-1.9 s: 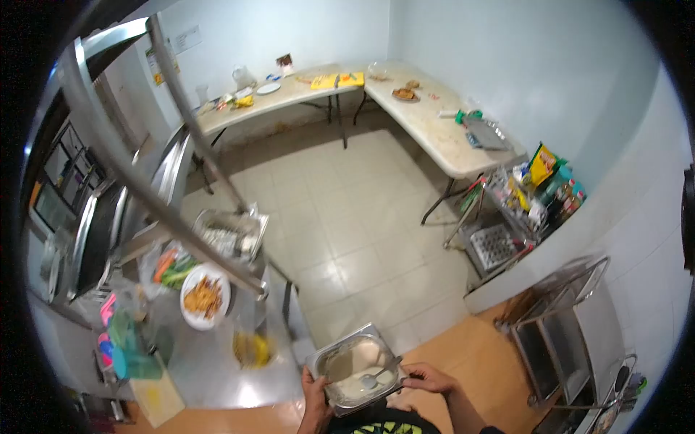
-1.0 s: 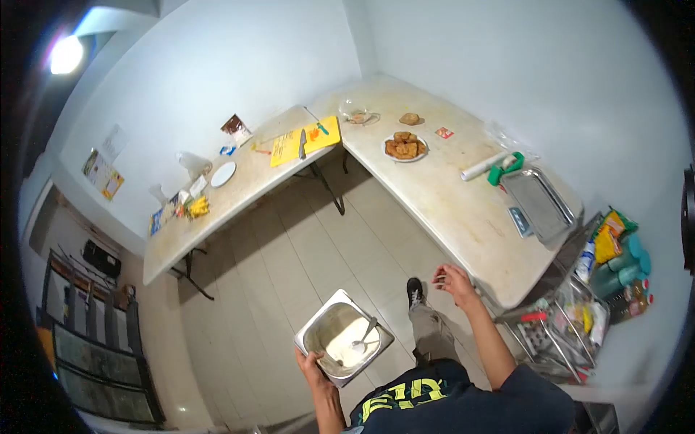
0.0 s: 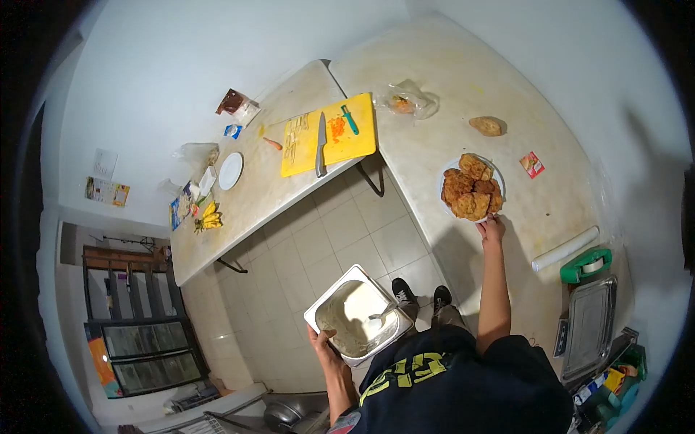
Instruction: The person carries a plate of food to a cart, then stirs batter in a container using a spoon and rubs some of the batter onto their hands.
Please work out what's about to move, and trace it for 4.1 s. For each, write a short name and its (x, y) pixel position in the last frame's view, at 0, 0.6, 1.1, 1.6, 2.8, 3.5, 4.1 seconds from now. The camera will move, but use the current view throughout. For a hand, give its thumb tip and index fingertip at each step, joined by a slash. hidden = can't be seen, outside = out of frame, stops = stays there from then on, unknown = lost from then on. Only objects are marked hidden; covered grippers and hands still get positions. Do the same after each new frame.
square steel batter container: (357, 315) (342, 311) (350, 316) (343, 326) (335, 321) (338, 321) (340, 337)
metal spoon: (382, 312) (370, 313) (371, 319) (363, 329) (357, 325) (358, 325) (361, 339)
white plate piled with thick fried fritters: (472, 188) (481, 224) (474, 257) (466, 256) (461, 271) (470, 270) (503, 311)
left hand: (334, 333)/(320, 310) (313, 328)/(304, 305) (326, 326)/(318, 303) (319, 337)/(311, 313) (312, 331)/(304, 306) (313, 330)/(307, 306) (315, 346)/(307, 322)
right hand: (488, 212)/(488, 210) (489, 255)/(491, 249) (474, 288)/(475, 284) (469, 285)/(461, 272) (471, 300)/(466, 284) (478, 300)/(474, 285) (506, 346)/(507, 330)

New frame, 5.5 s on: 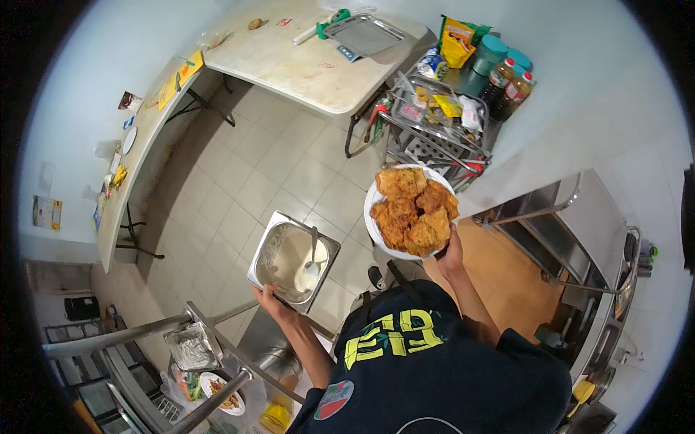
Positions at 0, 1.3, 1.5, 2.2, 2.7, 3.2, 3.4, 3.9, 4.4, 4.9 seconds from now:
square steel batter container: (293, 261) (529, 306) (531, 308) (538, 302) (527, 309) (502, 334) (478, 342) (417, 347) (378, 377) (365, 430)
metal spoon: (314, 252) (512, 297) (509, 299) (516, 294) (510, 298) (498, 316) (481, 327) (439, 333) (403, 366) (388, 423)
white plate piled with thick fried fritters: (412, 212) (587, 249) (589, 244) (599, 234) (607, 226) stops
left hand: (275, 284)/(260, 268) (495, 324)/(478, 306) (496, 329)/(476, 313) (504, 324)/(485, 310) (493, 332)/(470, 318) (469, 354)/(455, 344) (450, 358)/(434, 346) (389, 365)/(383, 354) (352, 395)/(348, 384) outside/(340, 431)
right hand: (454, 224)/(438, 215) (592, 273)/(587, 264) (591, 268)/(587, 259) (600, 259)/(594, 248) (613, 241)/(607, 229) (607, 234)/(601, 232) (581, 240)/(578, 238) (447, 310)/(443, 309) (410, 346)/(417, 356) (393, 410)/(393, 416)

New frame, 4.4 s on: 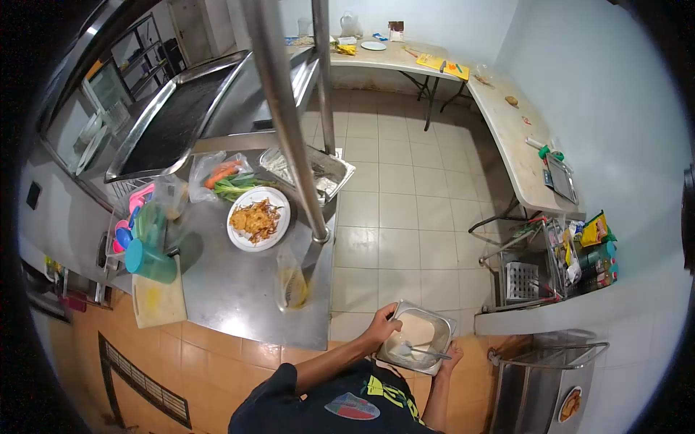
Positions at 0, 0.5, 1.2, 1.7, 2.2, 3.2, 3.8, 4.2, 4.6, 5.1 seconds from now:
square steel batter container: (417, 337) (337, 376) (217, 331) (210, 295) (218, 292) stops
metal spoon: (425, 352) (350, 391) (239, 345) (227, 301) (237, 300) (233, 299) (228, 298) (217, 299) (221, 290) (221, 285)
left hand: (399, 327)/(407, 316) (315, 361)/(329, 352) (204, 324)/(207, 308) (200, 283)/(201, 278) (208, 276)/(210, 268) (189, 261)/(190, 269) (185, 257)/(191, 257) (191, 261)/(193, 262) (206, 265)/(210, 266) (207, 265)/(212, 265)
right hand: (449, 340)/(448, 350) (381, 379)/(371, 386) (272, 341)/(272, 359) (243, 302)/(241, 318) (262, 294)/(260, 309) (252, 287)/(253, 292) (240, 289)/(241, 279) (219, 299)/(222, 296) (228, 292)/(231, 291) (228, 288)/(230, 287)

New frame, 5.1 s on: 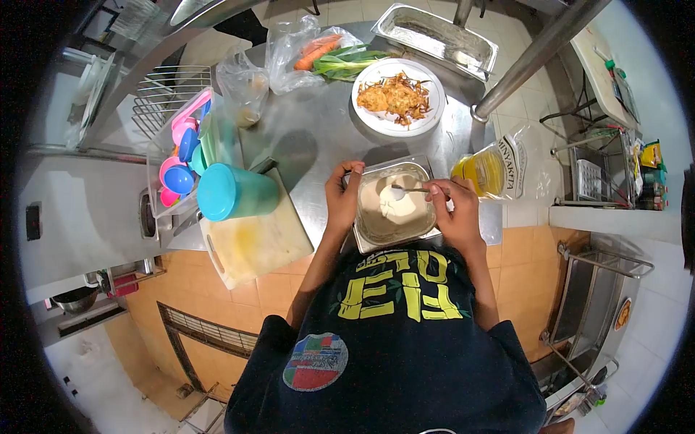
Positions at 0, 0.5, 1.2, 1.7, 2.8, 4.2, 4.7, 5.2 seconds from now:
metal spoon: (413, 190) (408, 199) (413, 188) (396, 201) (399, 187) (388, 195) (396, 181) (403, 184)
left hand: (359, 168)/(361, 167) (359, 168)/(362, 168) (354, 171)/(357, 173) (348, 192)/(347, 196) (346, 194)/(344, 196) (337, 191)/(336, 182) (358, 181)/(360, 164) (359, 181)/(363, 168)
right hand: (431, 191)/(427, 189) (426, 194)/(422, 192) (435, 185)/(429, 184) (417, 190)/(414, 190) (416, 189)/(412, 188) (410, 190)/(407, 189) (416, 181)/(412, 179) (422, 187)/(419, 183)

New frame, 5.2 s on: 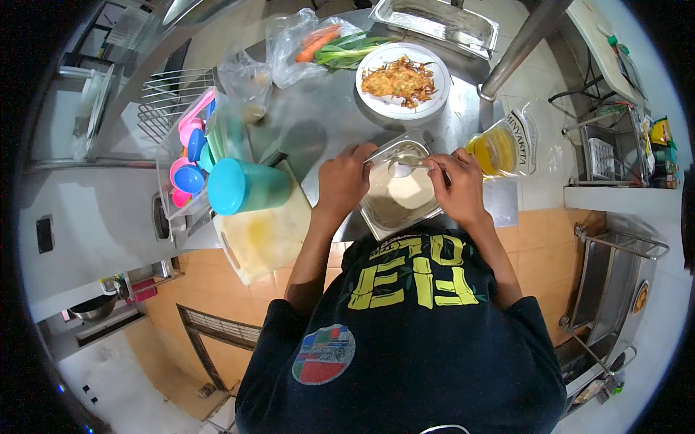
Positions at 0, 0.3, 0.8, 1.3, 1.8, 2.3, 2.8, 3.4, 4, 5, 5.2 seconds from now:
square steel batter container: (401, 184) (400, 180) (397, 174) (394, 174) (393, 175) (387, 179) stops
metal spoon: (414, 165) (413, 160) (389, 147) (392, 148) (391, 151) stops
left hand: (368, 165)/(372, 152) (366, 165)/(363, 151) (357, 178)/(352, 143) (361, 172)/(351, 143) (356, 163)/(360, 123) (361, 159)/(358, 135) (370, 143)/(355, 138) (340, 159)/(344, 148) (364, 169)/(360, 170) (352, 158)/(359, 162) (338, 152)/(354, 151)
right hand: (433, 167)/(430, 163) (429, 160)/(427, 156) (403, 135)/(403, 133) (404, 140)/(402, 134) (401, 142)/(399, 134) (405, 145)/(404, 140) (403, 141)/(402, 139) (404, 139)/(402, 138) (405, 138)/(401, 137) (405, 138)/(404, 139) (405, 144)/(403, 142)

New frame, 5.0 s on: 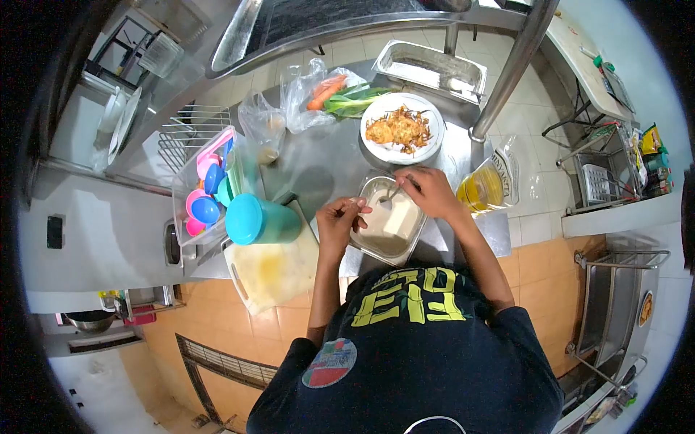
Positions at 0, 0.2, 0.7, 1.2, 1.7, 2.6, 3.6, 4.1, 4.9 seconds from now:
metal spoon: (391, 193) (389, 194) (402, 198) (403, 203) (402, 202) (404, 199) (407, 195) (400, 198) (407, 196)
left hand: (357, 198)/(363, 203) (345, 193)/(359, 193) (349, 191)/(360, 192) (319, 193)/(346, 199) (326, 189)/(334, 198) (351, 187)/(344, 174) (334, 189)/(339, 178) (354, 216)/(354, 186) (360, 204)/(360, 191)
right hand: (403, 181)/(403, 182) (403, 186)/(401, 185) (415, 195)/(414, 192) (418, 194)/(415, 193) (419, 191)/(415, 191) (421, 191)/(419, 189) (424, 187)/(424, 181) (419, 188)/(417, 186) (424, 188)/(424, 182)

